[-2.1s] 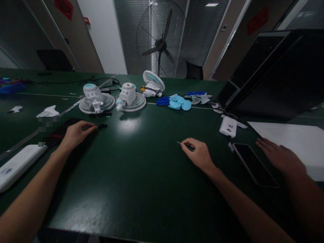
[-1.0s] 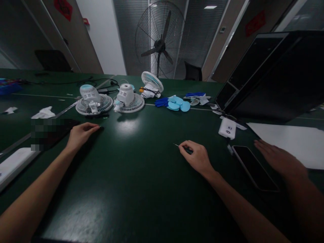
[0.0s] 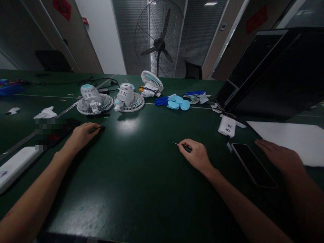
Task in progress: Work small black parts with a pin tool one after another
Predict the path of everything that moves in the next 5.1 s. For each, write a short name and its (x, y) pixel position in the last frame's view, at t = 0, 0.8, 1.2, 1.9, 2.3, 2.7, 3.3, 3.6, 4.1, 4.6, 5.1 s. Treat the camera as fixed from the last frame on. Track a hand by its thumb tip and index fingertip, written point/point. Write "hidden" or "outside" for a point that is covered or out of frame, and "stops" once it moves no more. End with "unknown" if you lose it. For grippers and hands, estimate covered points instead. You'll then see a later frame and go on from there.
pin tool with dark handle: (183, 146) (176, 156) (174, 158) (173, 158) (171, 159) (170, 162) (179, 150) stops
small black plastic part: (101, 128) (159, 155) (158, 155) (158, 156) (158, 157) (159, 158) (148, 158) (105, 126) stops
tiny green insert: hidden (162, 155) (161, 155) (161, 157) (161, 158) (162, 167) (162, 167) (162, 167) (162, 167) (162, 167) hidden
left hand: (103, 130)/(101, 128) (160, 160)/(162, 155) (162, 159)/(162, 157) (162, 161)/(163, 158) (162, 162)/(163, 158) (162, 162)/(163, 159) (144, 161)/(151, 157) (109, 129)/(107, 125) (93, 129)/(98, 123) (90, 125)/(92, 121) (93, 128)/(92, 124)
right hand: (180, 146)/(179, 147) (175, 155)/(174, 157) (172, 159)/(170, 160) (172, 159)/(169, 160) (168, 159)/(167, 160) (168, 163)/(166, 163) (176, 149)/(174, 152) stops

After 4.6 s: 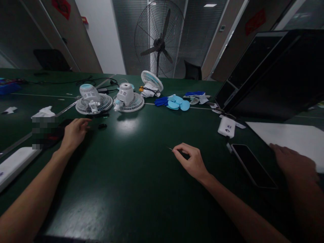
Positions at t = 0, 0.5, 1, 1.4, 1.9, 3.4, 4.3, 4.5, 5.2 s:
pin tool with dark handle: (178, 151) (177, 152) (177, 151) (176, 152) (176, 153) (173, 157) (173, 159) (172, 160) (173, 155)
small black plastic part: (102, 126) (102, 126) (102, 126) (102, 126) (103, 126) (158, 156) (157, 157) (156, 157) (158, 159)
tiny green insert: (93, 129) hidden hidden hidden hidden hidden (159, 158) (159, 158) hidden
left hand: (89, 125)/(92, 122) (92, 128)/(91, 124) (92, 126)/(91, 123) (93, 126)/(91, 123) (104, 127)/(101, 124) (157, 156)/(160, 156) (160, 162)/(164, 151) (160, 162)/(163, 152) (157, 163)/(164, 153)
right hand: (175, 151)/(173, 153) (175, 151)/(173, 153) (175, 152)/(173, 154) (174, 152)/(172, 154) (174, 152)/(172, 154) (171, 157)/(169, 159) (170, 160)/(169, 162) (170, 160)/(168, 162) (171, 155)/(168, 157)

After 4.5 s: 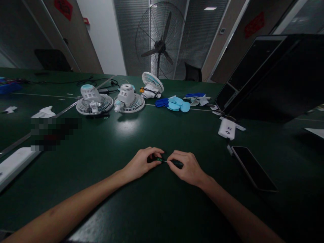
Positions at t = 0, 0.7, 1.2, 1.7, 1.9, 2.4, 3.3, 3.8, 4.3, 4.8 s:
pin tool with dark handle: (172, 162) (174, 157) (177, 156) (175, 157) stops
small black plastic part: (157, 159) (159, 160) (118, 134) (100, 129) stops
tiny green insert: (159, 159) hidden hidden hidden (94, 132) hidden hidden hidden hidden hidden
left hand: (160, 163)/(164, 153) (158, 164)/(164, 154) (116, 136)/(119, 128) (96, 134)/(93, 129) (93, 134)/(91, 132) (104, 130)/(101, 127) (102, 127)/(100, 127) (101, 128)/(99, 127) (103, 129)/(102, 128) (101, 128)/(98, 127)
right hand: (170, 162)/(168, 163) (172, 157)/(169, 158) (174, 155)/(172, 157) (173, 157)/(171, 159) stops

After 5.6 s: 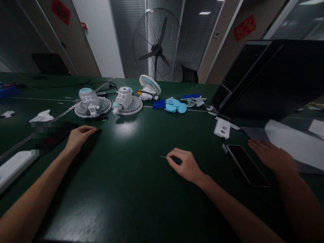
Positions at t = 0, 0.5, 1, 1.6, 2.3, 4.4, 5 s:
small black plastic part: (97, 130) (99, 130) (112, 133) (155, 155) (156, 157) (107, 131) (107, 131)
tiny green insert: hidden hidden hidden (158, 155) (159, 157) (97, 131) hidden
left hand: (97, 130)/(96, 129) (99, 131)/(98, 129) (113, 136)/(112, 133) (158, 159)/(160, 150) (161, 162)/(161, 159) unknown

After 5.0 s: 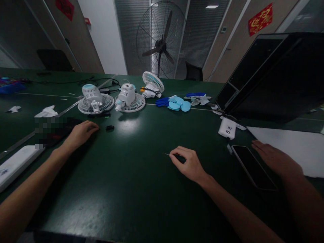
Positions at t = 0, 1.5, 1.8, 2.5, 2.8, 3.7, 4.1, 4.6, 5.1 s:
pin tool with dark handle: (174, 156) (174, 156) (173, 156) (173, 156) (172, 158) (173, 160) (168, 160) (175, 155) (175, 155)
small black plastic part: (110, 128) (111, 127) (111, 127) (111, 127) (142, 145) (157, 157) (158, 157) (146, 150) (104, 126)
left hand: (101, 129)/(99, 128) (109, 126)/(108, 124) (111, 128)/(108, 125) (111, 128)/(109, 126) (140, 147)/(142, 145) (160, 160)/(162, 157) (161, 161)/(162, 158) (142, 149)/(148, 148) (102, 130)/(101, 124)
right hand: (172, 156)/(170, 157) (171, 156)/(169, 158) (171, 157)/(169, 158) (171, 157)/(169, 159) (171, 159)/(169, 160) (171, 160)/(169, 161) (166, 161)/(163, 161) (174, 155)/(171, 156) (173, 155)/(171, 157)

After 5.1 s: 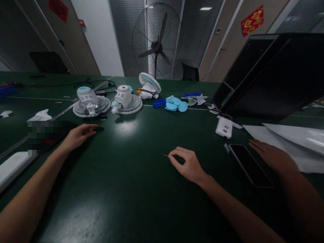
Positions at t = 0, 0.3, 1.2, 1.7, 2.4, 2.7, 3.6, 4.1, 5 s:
pin tool with dark handle: (173, 157) (173, 157) (172, 158) (172, 158) (172, 158) (171, 159) (170, 161) (165, 160) (172, 156)
small black plastic part: (100, 129) (100, 129) (99, 128) (99, 129) (129, 141) (155, 158) (154, 158) (154, 159) (115, 136)
left hand: (97, 133)/(97, 127) (95, 134)/(93, 132) (100, 129)/(98, 127) (99, 130)/(97, 127) (130, 143)/(130, 140) (158, 161)/(159, 159) (159, 163)/(161, 160) (159, 163)/(160, 160) (114, 138)/(117, 135)
right hand: (171, 157)/(169, 159) (171, 157)/(169, 159) (170, 158)/(169, 160) (171, 158)/(169, 159) (170, 159)/(168, 160) (170, 160)/(168, 161) (169, 162)/(167, 163) (164, 161)/(162, 161) (170, 156)/(167, 157)

